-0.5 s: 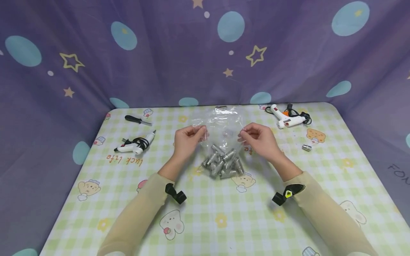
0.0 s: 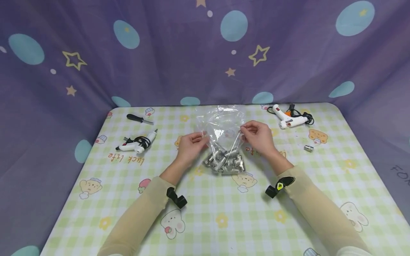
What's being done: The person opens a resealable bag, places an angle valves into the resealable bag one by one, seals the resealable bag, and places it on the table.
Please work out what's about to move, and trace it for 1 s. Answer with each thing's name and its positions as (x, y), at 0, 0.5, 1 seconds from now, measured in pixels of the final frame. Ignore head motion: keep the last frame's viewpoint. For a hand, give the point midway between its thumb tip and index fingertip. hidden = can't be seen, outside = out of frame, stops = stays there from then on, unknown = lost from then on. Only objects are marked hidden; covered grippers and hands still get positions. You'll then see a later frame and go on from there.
left hand: (204, 136) (207, 149) (202, 148)
right hand: (236, 129) (233, 146) (235, 148)

